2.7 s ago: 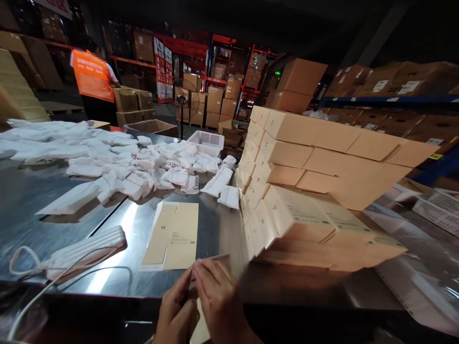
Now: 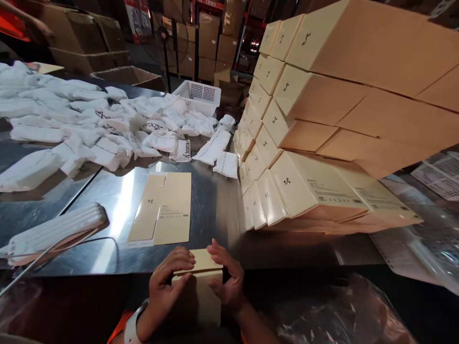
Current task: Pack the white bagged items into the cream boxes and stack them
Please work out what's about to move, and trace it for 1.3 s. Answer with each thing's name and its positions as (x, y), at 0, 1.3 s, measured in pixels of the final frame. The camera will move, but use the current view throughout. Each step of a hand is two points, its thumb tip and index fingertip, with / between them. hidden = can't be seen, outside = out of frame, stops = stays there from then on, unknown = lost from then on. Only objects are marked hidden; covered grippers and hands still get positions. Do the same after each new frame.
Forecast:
right hand: (210, 288)/(211, 258) (211, 285)/(210, 272)

